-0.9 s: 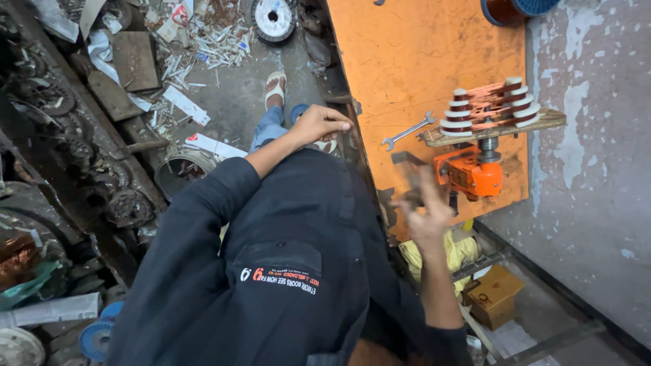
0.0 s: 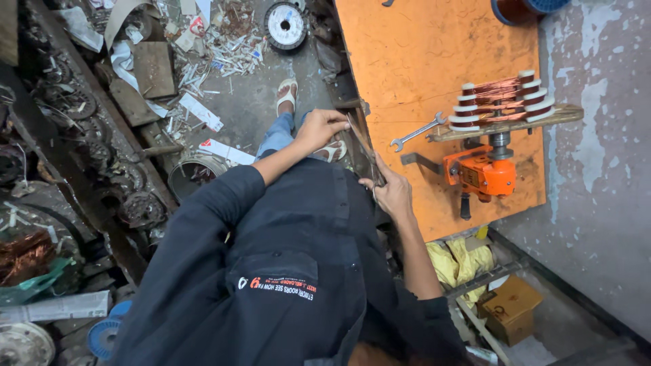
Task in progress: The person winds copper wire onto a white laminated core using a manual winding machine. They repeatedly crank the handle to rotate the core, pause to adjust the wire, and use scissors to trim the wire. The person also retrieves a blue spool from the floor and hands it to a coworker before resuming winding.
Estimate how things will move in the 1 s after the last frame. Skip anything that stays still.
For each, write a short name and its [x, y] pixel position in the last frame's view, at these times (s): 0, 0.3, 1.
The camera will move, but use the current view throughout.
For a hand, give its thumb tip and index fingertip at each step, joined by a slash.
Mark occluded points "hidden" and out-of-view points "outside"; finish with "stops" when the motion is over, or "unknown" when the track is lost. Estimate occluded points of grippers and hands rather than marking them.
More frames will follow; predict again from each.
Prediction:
metal scissors: [370, 158] [376, 164] [447, 196]
left hand: [347, 124]/[347, 121] [349, 129]/[348, 126] [431, 137]/[430, 135]
right hand: [358, 183]/[376, 149] [369, 192]/[386, 163] [425, 196]/[457, 198]

